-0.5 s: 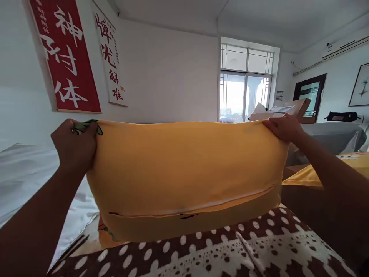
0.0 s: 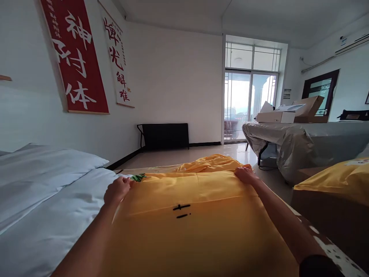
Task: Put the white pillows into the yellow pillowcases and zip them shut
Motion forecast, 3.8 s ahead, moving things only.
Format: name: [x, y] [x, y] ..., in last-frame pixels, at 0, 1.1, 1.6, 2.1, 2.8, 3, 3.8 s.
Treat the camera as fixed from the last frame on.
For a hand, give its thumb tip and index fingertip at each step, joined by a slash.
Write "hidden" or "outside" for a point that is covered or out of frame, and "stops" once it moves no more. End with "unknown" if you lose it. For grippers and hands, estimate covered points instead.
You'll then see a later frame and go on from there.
pillow in yellow pillowcase: [193, 227] [194, 232] [195, 221] [195, 209] [201, 209] [198, 212] [201, 212]
right hand: [235, 169]/[238, 174] [254, 197]/[253, 197] unknown

